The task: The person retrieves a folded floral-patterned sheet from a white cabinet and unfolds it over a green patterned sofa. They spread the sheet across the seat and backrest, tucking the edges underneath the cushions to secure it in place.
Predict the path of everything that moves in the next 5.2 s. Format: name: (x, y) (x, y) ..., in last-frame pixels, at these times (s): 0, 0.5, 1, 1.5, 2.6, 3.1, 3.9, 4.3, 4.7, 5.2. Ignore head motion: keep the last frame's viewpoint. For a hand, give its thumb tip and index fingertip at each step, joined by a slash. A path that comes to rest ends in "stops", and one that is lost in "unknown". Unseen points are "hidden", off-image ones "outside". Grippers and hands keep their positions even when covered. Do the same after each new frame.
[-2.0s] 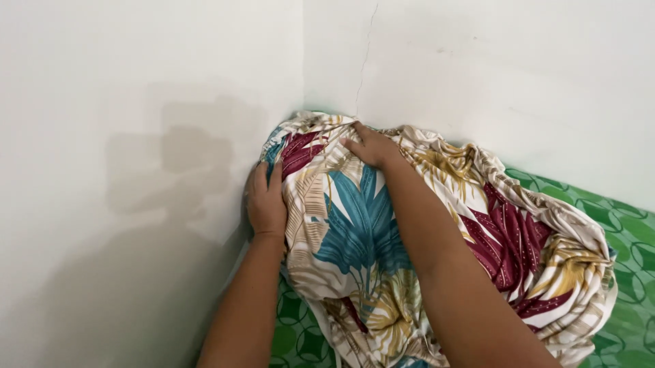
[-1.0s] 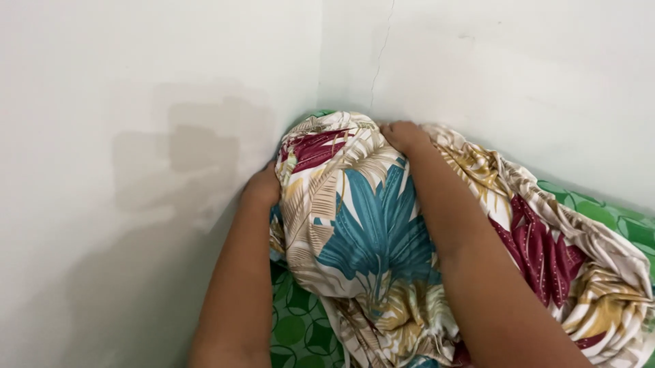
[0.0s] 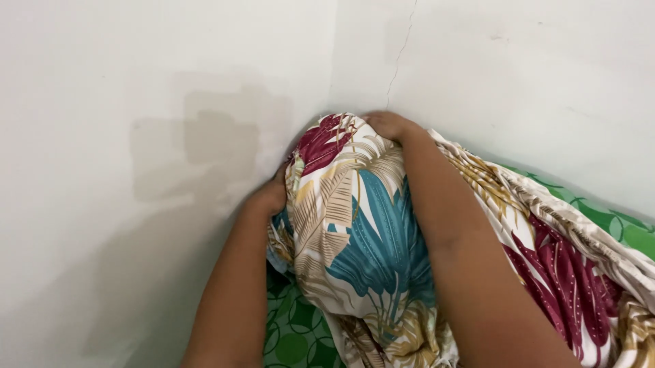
floral-patterned sheet: (420, 245) (423, 245) (414, 241) (407, 238) (443, 270) (436, 266) (444, 273) (467, 293) (492, 277) (453, 260)
left hand: (293, 182)/(292, 170) (299, 189)/(302, 173) (282, 227)/(270, 207) (301, 171)/(286, 154) (269, 184)/(273, 176) (261, 203)/(266, 185) (337, 184)/(336, 158) (466, 240)/(431, 165) (487, 229)/(444, 150) (469, 215)/(437, 150)
right hand: (363, 118)/(360, 119) (325, 138)/(324, 112) (330, 108)/(350, 104) (341, 111)/(350, 110) (413, 148)/(397, 130) (409, 142)/(402, 136) (420, 136)/(431, 135) (449, 152)/(457, 139) (647, 257)/(618, 213) (610, 239)/(600, 203)

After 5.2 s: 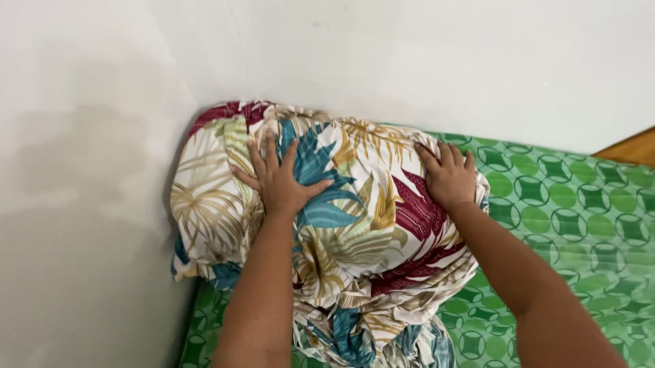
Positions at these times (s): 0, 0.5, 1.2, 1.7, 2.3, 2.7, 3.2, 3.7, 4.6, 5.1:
floral-patterned sheet: (333, 220) (335, 211) (364, 204) (379, 205) (356, 212) (354, 211) (385, 193) (416, 199) (467, 212) (500, 200)
left hand: (331, 185)/(294, 141) (331, 173)/(300, 129) (458, 253)/(454, 179) (468, 259)/(452, 180) (473, 262)/(452, 178) (470, 258)/(445, 176) (532, 228)/(566, 194) (521, 233)/(540, 198) (568, 252)/(546, 231) outside
right hand: (430, 168)/(418, 145) (432, 158)/(422, 135) (475, 156)/(469, 138) (518, 238)/(512, 203) (509, 218)/(490, 184) (510, 213)/(493, 182) (525, 186)/(513, 158) (616, 266)/(629, 208) (623, 282)/(627, 220) (616, 290)/(608, 237)

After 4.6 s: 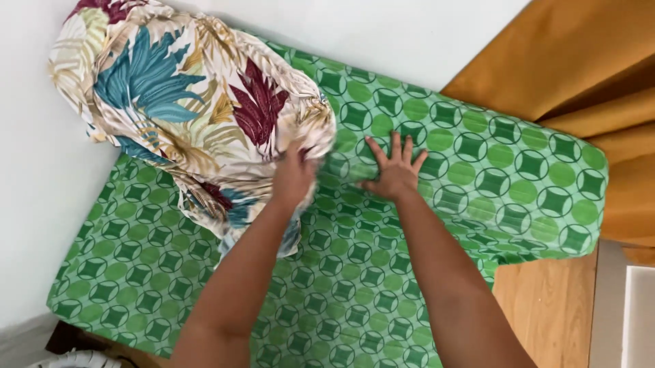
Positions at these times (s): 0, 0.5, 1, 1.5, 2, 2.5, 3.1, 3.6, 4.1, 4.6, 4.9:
floral-patterned sheet: (210, 112) (237, 104) (230, 113) (240, 111) (287, 117) (286, 109) (319, 125) (315, 127) (320, 122) (342, 106) (338, 107)
left hand: (313, 159)/(300, 141) (433, 154)/(433, 120) (346, 186)/(340, 142) (359, 190)/(347, 138) (362, 194)/(355, 138) (367, 187)/(360, 133) (463, 202)/(472, 174) (454, 203)/(465, 176) (461, 201)/(470, 172) (461, 175)/(473, 155) (458, 173)/(474, 153)
right hand: (359, 188)/(368, 138) (359, 196)/(367, 156) (358, 158)/(371, 141) (407, 137)/(412, 138) (577, 128)/(568, 118) (500, 191)/(514, 174) (508, 191)/(522, 169) (510, 195)/(530, 171) (513, 189)/(529, 168) (513, 177)/(525, 155) (517, 173)/(525, 152)

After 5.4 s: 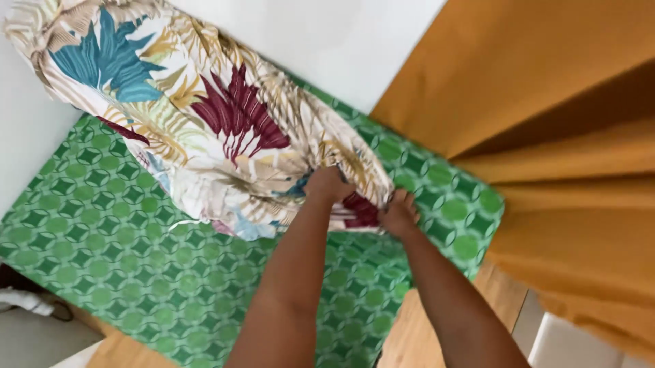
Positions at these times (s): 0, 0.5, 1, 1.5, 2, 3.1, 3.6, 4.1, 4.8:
floral-patterned sheet: (225, 128) (235, 133) (245, 133) (261, 129) (260, 136) (287, 146) (290, 156) (290, 150) (278, 154)
left hand: (350, 187)/(340, 177) (365, 166)/(349, 161) (434, 179)/(433, 172) (427, 216)/(427, 190) (392, 239)/(390, 219) (413, 290)/(421, 273) (398, 323)/(405, 308) (365, 197)/(349, 195) (345, 201)/(324, 194)
right hand: (380, 210)/(398, 190) (385, 209)/(388, 206) (424, 144)/(428, 130) (444, 170)/(425, 150) (440, 177)/(427, 161) (470, 231)/(473, 218) (459, 247)/(474, 229) (496, 185)/(500, 181) (409, 141)/(427, 142)

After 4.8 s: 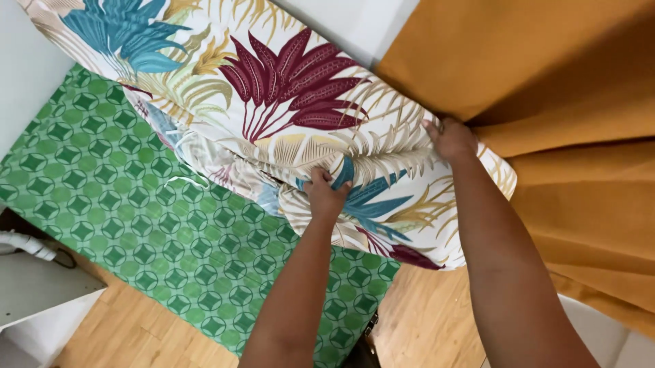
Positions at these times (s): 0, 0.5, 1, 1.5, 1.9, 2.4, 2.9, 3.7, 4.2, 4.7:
floral-patterned sheet: (276, 128) (283, 133) (308, 132) (295, 157) (280, 151) (271, 130) (271, 130) (305, 180) (304, 179) (290, 160)
left hand: (348, 185)/(325, 176) (349, 193)/(325, 183) (300, 226)/(299, 207) (163, 266)/(165, 245) (171, 283)/(175, 266) (222, 306)/(223, 283) (274, 284)/(279, 258) (289, 227)/(289, 208) (282, 248)/(282, 230) (274, 259)/(279, 245)
right hand: (423, 122)/(442, 124) (435, 135)/(467, 136) (339, 195)/(337, 161) (226, 244)/(211, 212) (242, 273)/(237, 241) (310, 310)/(331, 288) (343, 285)/(348, 280) (333, 262)/(353, 239) (353, 258)/(354, 255) (366, 255)/(363, 251)

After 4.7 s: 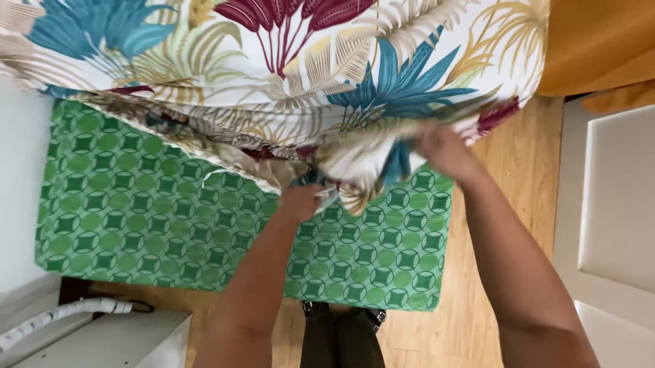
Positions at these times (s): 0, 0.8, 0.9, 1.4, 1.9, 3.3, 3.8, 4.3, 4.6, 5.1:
floral-patterned sheet: (292, 87) (304, 100) (309, 104) (364, 117) (371, 150) (332, 198) (317, 211) (319, 221) (326, 227) (329, 228)
left hand: (319, 202)/(318, 189) (352, 259)/(361, 246) (364, 264)/(370, 240) (412, 246)/(423, 239) (401, 268)/(415, 261) (354, 329)/(351, 311) (298, 315)/(294, 307) (278, 296)/(286, 289) (277, 296)/(290, 290) (290, 295)/(302, 293)
right hand: (417, 138)/(410, 139) (438, 219)/(461, 191) (459, 224)/(486, 192) (519, 234)/(548, 192) (493, 266)/(510, 226) (434, 317)/(459, 289) (449, 290)/(440, 281) (453, 311)/(434, 302) (454, 313)/(433, 307) (452, 310)/(437, 302)

